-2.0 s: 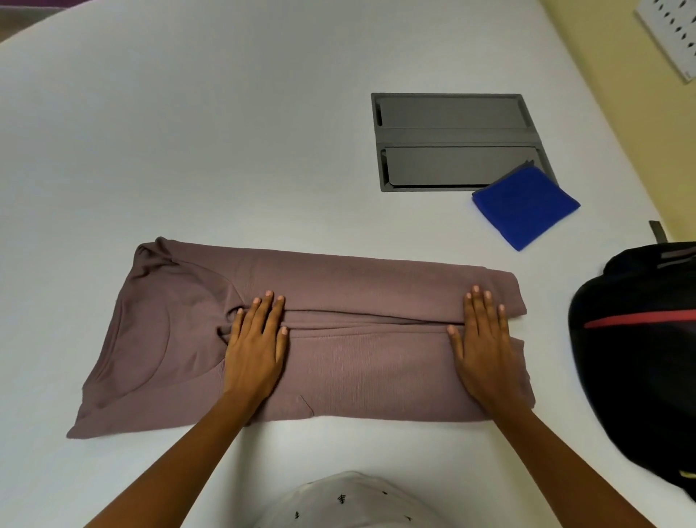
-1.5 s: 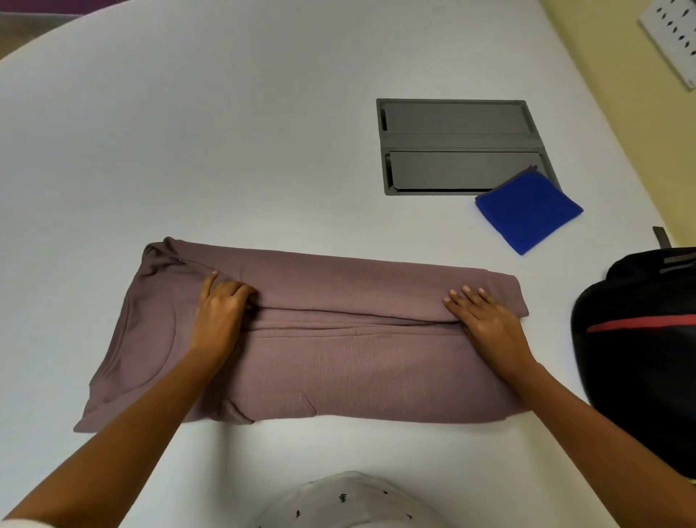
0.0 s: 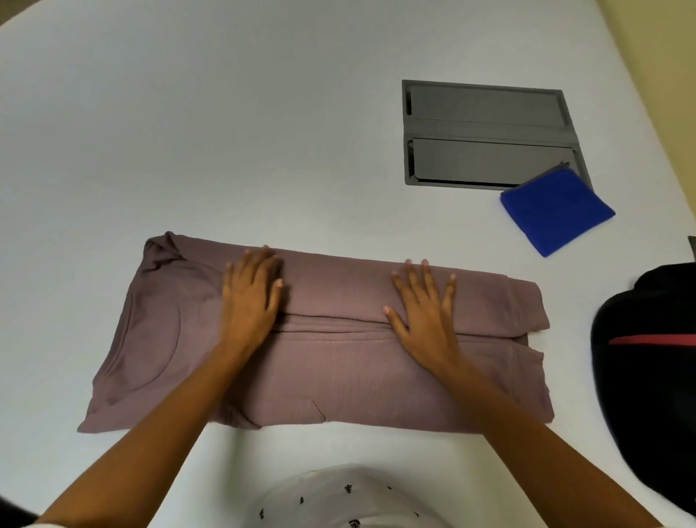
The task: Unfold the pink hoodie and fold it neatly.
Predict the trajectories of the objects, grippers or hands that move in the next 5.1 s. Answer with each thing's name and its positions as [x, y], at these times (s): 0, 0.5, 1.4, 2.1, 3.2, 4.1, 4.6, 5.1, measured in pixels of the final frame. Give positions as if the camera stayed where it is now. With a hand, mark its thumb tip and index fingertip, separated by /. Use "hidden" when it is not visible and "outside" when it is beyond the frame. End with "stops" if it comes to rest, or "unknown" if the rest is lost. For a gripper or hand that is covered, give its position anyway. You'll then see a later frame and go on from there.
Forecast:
pink hoodie: [324, 337] [324, 337] [303, 333] [306, 333] [306, 347] stops
left hand: [270, 279]/[263, 255] [192, 281]/[161, 251] [193, 278]/[158, 254] [198, 252]/[160, 225] [250, 271]/[226, 238] [374, 321]/[370, 279] [438, 346]/[430, 312] [450, 352]/[433, 317]
right hand: [381, 307]/[389, 272] [234, 322]/[238, 282] [264, 331]/[252, 318] [252, 329]/[239, 316] [453, 287]/[470, 260] [495, 423]/[523, 394] [497, 416]/[521, 390] [457, 335]/[461, 303]

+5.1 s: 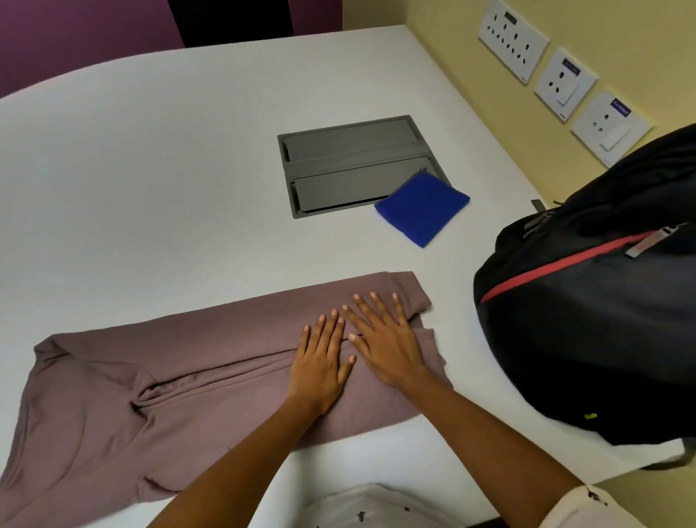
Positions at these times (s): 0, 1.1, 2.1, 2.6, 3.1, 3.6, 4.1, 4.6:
pink hoodie: [223, 386] [226, 365] [194, 389] [176, 390] [173, 395] [191, 381] [256, 352] [271, 326]
left hand: [351, 351]/[336, 325] [377, 274]/[378, 273] [213, 282]/[225, 292] [210, 287]/[211, 285] [210, 310]/[204, 286] [259, 302]/[247, 271] [247, 254]/[216, 238] [212, 258]/[202, 264]
right hand: [356, 334]/[357, 306] [411, 385]/[433, 379] [270, 422]/[254, 416] [273, 422]/[254, 404] [258, 431]/[259, 390] [279, 355]/[282, 320] [292, 251]/[277, 223] [299, 247]/[315, 226]

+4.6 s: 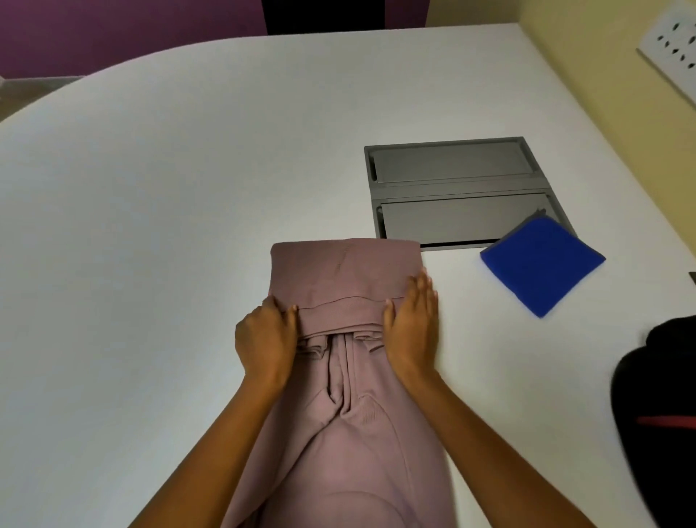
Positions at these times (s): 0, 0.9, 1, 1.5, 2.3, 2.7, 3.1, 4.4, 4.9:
pink hoodie: [343, 386] [341, 398] [341, 401] [341, 395] [341, 396] [331, 461] outside [339, 523] [339, 523]
left hand: [290, 303]/[276, 305] [266, 316]/[247, 313] [267, 323]/[247, 315] [286, 281]/[285, 248] [275, 265]/[288, 240] [217, 352]/[251, 313] outside [316, 515]/[289, 448] [284, 449]/[305, 398]
right hand: [390, 300]/[412, 276] [409, 321]/[428, 302] [411, 323]/[428, 303] [401, 278]/[400, 245] [398, 271]/[392, 244] [423, 355]/[414, 312] outside/[419, 505] [362, 509]/[376, 446] [376, 469]/[369, 389]

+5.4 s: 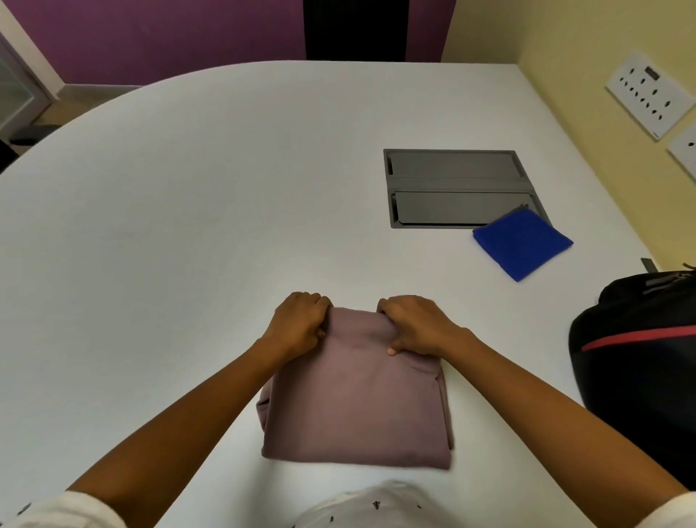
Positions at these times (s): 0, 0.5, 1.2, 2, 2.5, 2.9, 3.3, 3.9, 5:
pink hoodie: [359, 386] [366, 273] [369, 376] [368, 374] [375, 363] [371, 362] [373, 359] [378, 355] [377, 355]
left hand: [316, 324]/[325, 307] [309, 312]/[327, 290] [342, 383]/[337, 346] [283, 315]/[276, 319] [309, 287]/[307, 287] [311, 289]/[300, 279] [279, 354]/[287, 344] [289, 382]/[287, 397] [287, 381]/[274, 364]
right hand: [385, 349]/[383, 317] [411, 315]/[398, 296] [396, 372]/[400, 335] [435, 320]/[467, 306] [449, 324]/[463, 308] [407, 315]/[411, 290] [306, 294]/[312, 268] [330, 276]/[330, 274] [316, 297]/[316, 273]

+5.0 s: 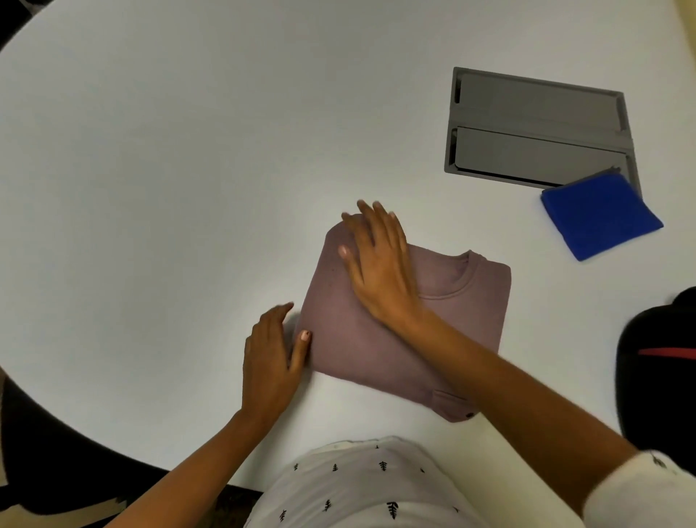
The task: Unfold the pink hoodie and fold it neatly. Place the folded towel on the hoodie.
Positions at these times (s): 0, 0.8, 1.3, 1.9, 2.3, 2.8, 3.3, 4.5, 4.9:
folded blue towel: [598, 213] [598, 213] [598, 213] [598, 213] [598, 213] [598, 213] [598, 213] [584, 322] [552, 275]
left hand: [305, 328]/[293, 306] [392, 315]/[372, 262] [386, 302]/[365, 253] [395, 301]/[371, 247] [392, 303]/[371, 249] [426, 309]/[415, 262] [455, 297]/[459, 265] [556, 279]/[572, 224] [528, 194]/[553, 170]
right hand: [349, 244]/[352, 215] [415, 311]/[434, 273] [461, 347]/[494, 341] [473, 354]/[505, 342] [427, 356]/[452, 322] [475, 340]/[486, 311] [571, 250]/[588, 221] [669, 279]/[631, 258] [670, 239]/[622, 204]

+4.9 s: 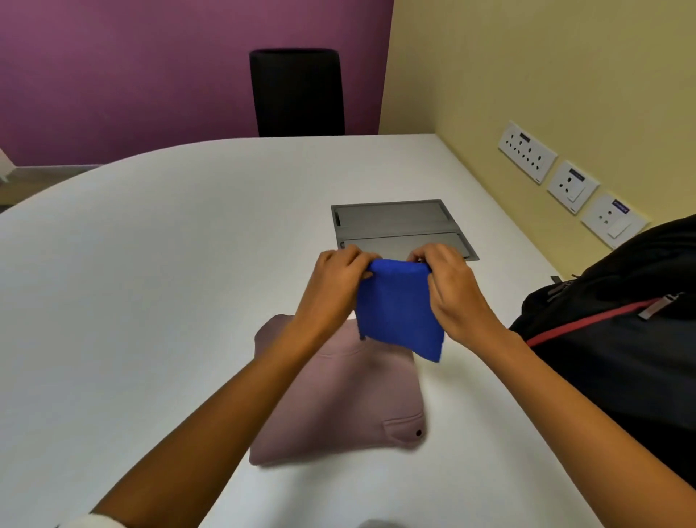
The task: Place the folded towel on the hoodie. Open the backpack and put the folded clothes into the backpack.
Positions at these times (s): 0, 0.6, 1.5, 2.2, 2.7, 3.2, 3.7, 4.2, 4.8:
folded blue towel: [400, 307] [334, 375] stops
left hand: [361, 263]/[371, 248] [292, 454]/[309, 414] [319, 374]/[301, 359] [313, 377]/[296, 359] [324, 383]/[307, 363] [324, 382]/[329, 367] [419, 390]/[435, 391] [623, 419]/[641, 414] outside
right hand: [432, 265]/[408, 255] [369, 419]/[357, 403] [356, 348]/[361, 339] [343, 381]/[363, 356] [346, 397]/[355, 368] [423, 398]/[419, 382] [625, 514]/[611, 487] outside outside

